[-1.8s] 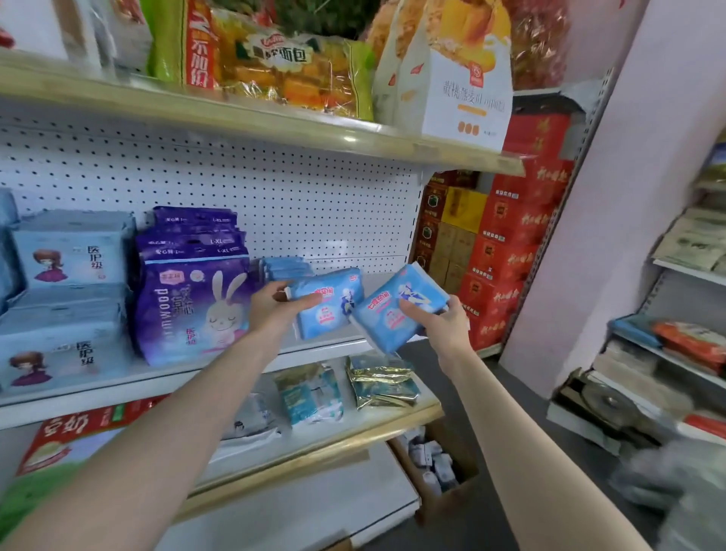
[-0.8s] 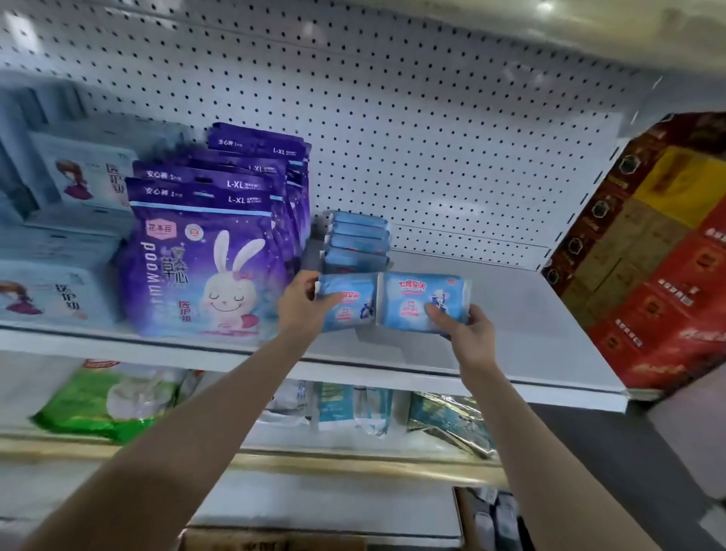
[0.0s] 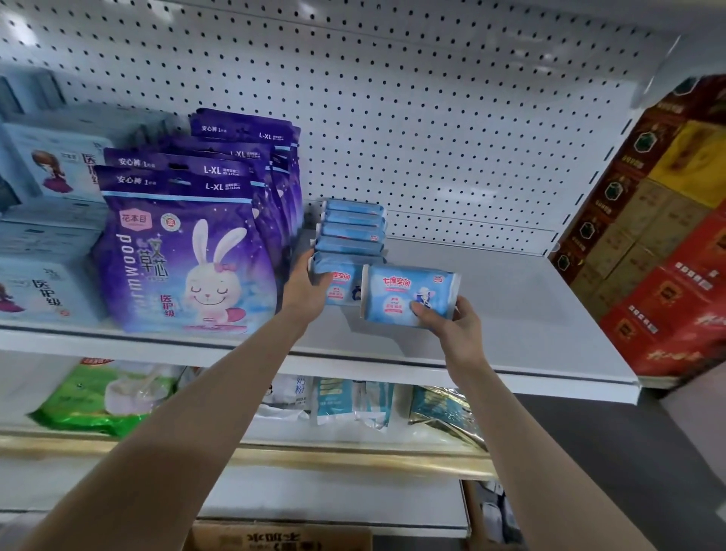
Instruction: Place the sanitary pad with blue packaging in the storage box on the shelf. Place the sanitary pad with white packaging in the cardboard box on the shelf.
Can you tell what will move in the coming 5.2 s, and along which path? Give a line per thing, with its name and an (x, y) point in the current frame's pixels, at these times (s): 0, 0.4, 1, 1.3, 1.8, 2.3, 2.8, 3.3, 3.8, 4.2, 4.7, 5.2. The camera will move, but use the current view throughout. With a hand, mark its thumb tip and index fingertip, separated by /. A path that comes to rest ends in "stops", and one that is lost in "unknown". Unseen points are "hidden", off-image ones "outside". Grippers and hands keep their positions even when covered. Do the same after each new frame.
blue sanitary pad pack: (410, 295) (398, 299) (346, 299) (345, 294) (347, 296) (345, 296) (322, 299) stops
left hand: (331, 272)/(320, 251) (331, 285)/(323, 273) (316, 291)/(319, 284) (312, 286)/(319, 280) (312, 287)/(318, 278) (311, 292)/(310, 278) (323, 274)/(308, 248) (586, 234)/(557, 197) outside outside outside (663, 328)/(642, 322)
right hand: (412, 306)/(429, 295) (400, 307)/(422, 295) (358, 295)/(372, 293) (379, 282)/(371, 294) (385, 275)/(369, 280) (392, 280)/(390, 279) (424, 267)/(425, 266) outside/(710, 249) outside outside outside (699, 328)/(691, 329)

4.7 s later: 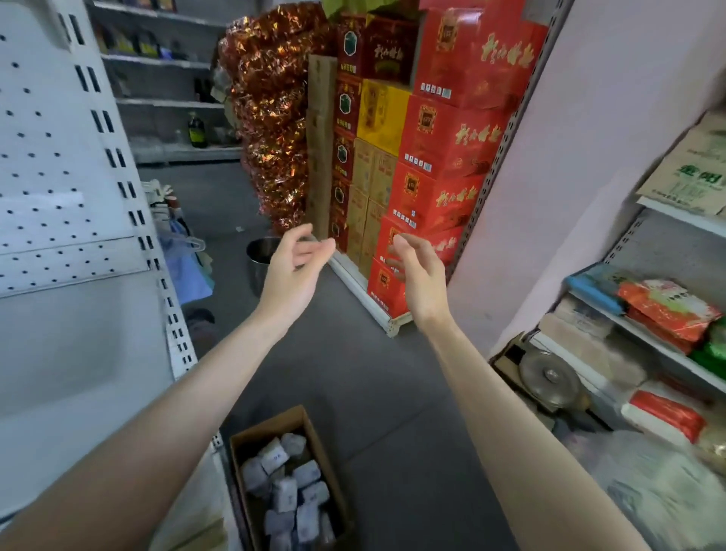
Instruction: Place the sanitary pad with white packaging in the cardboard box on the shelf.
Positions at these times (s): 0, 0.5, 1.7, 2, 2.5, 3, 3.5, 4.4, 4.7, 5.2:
white sanitary pad pack: (273, 456) (273, 456) (273, 456) (274, 454) (282, 456) (294, 444) (307, 347) (267, 240) (111, 258) outside
white sanitary pad pack: (254, 474) (254, 474) (254, 481) (252, 481) (254, 478) (267, 472) (273, 377) (177, 285) outside outside
left hand: (332, 241)/(316, 225) (284, 317)/(272, 317) (266, 471)/(249, 489) (265, 472)/(245, 489) (265, 471)/(249, 485) (270, 463)/(266, 473) (283, 362)/(272, 371) (208, 253)/(184, 267) (29, 297)/(38, 294) outside
right hand: (395, 235)/(394, 236) (323, 299)/(321, 302) (279, 447)/(289, 449) (266, 452)/(282, 450) (282, 460)/(285, 448) (292, 450)/(301, 442) (302, 354)/(311, 353) (255, 230)/(238, 232) (96, 252)/(107, 233) outside

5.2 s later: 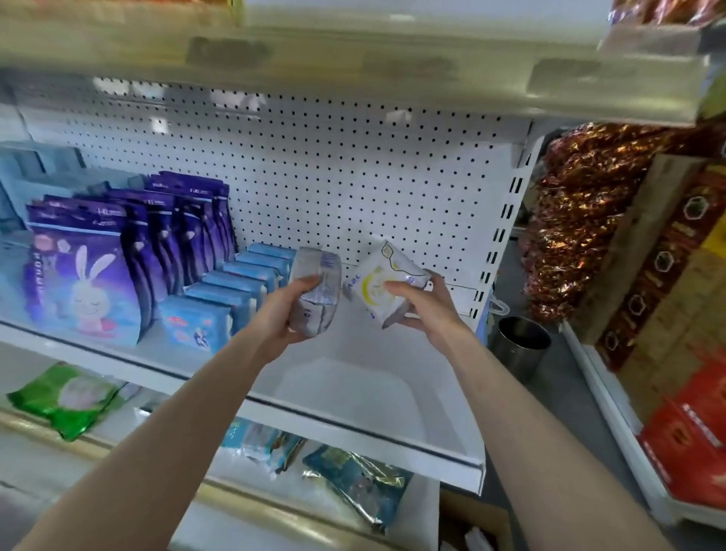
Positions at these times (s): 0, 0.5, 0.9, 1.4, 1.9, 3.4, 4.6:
white sanitary pad pack: (386, 284) (369, 274) (349, 298) (353, 287) (354, 285) (345, 273) (345, 273)
white sanitary pad pack: (314, 292) (315, 285) (302, 300) (302, 300) (304, 299) (329, 309) (334, 300)
left hand: (323, 282)/(328, 287) (317, 266)/(324, 280) (302, 285)/(303, 295) (304, 286)/(311, 295) (304, 287)/(306, 293) (324, 313)/(317, 296) (315, 277)/(332, 284)
right hand: (383, 288)/(405, 278) (363, 273)/(379, 278) (350, 290)/(363, 303) (350, 288)/(362, 294) (351, 291)/(366, 287) (342, 307)/(344, 302) (357, 282)/(344, 286)

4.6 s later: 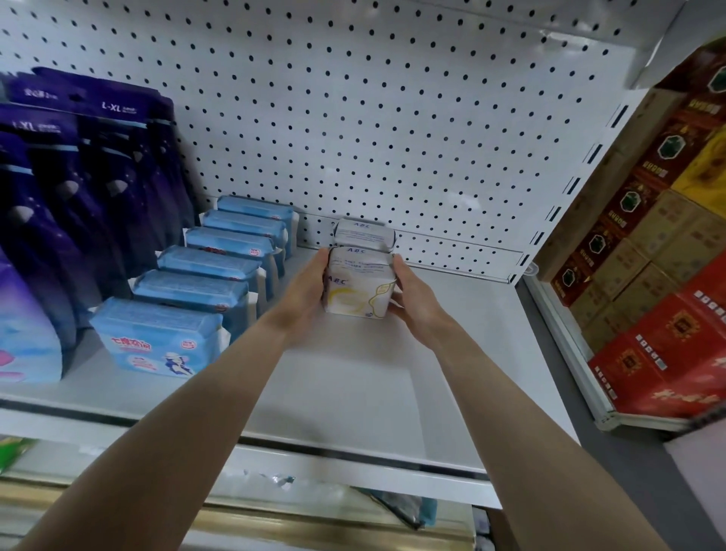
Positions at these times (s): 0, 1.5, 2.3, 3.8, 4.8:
white sanitary pad pack: (360, 282) (326, 256) stops
left hand: (329, 251)/(356, 260) (339, 279)/(313, 257) outside/(724, 360) (478, 544)/(456, 549) outside
right hand: (393, 256)/(371, 262) (423, 278)/(413, 280) outside (504, 538)/(500, 543) outside

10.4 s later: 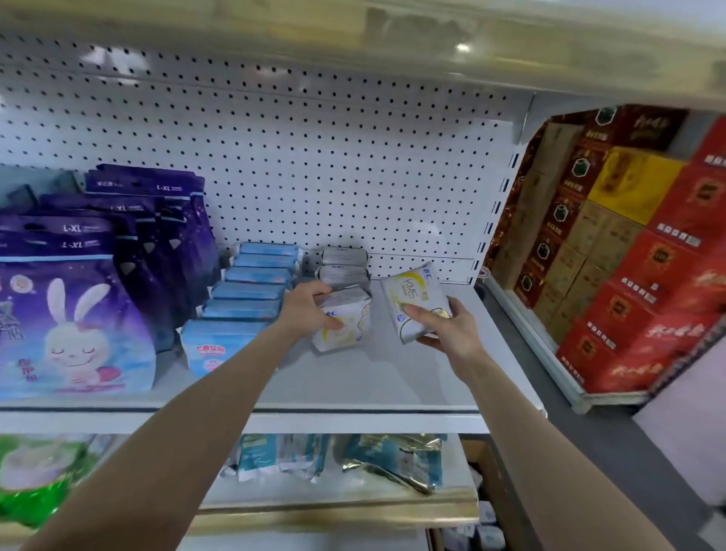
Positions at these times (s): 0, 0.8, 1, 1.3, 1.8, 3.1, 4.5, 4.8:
white sanitary pad pack: (341, 318) (339, 307) (337, 300) stops
white sanitary pad pack: (416, 302) (398, 297) (371, 314) (348, 335) (340, 337) (341, 339) (294, 330) (294, 330)
left hand: (341, 330)/(329, 294) (324, 291)/(321, 272) (320, 293)/(322, 291) (318, 323)/(324, 321) (308, 328)/(314, 331) (307, 285)/(338, 296) (668, 270)/(607, 225) outside/(724, 232)
right hand: (405, 308)/(423, 298) (389, 309)/(412, 292) (367, 334)/(384, 304) (350, 353)/(377, 320) (362, 324)/(373, 315) (377, 289)/(352, 301) outside/(709, 255) outside

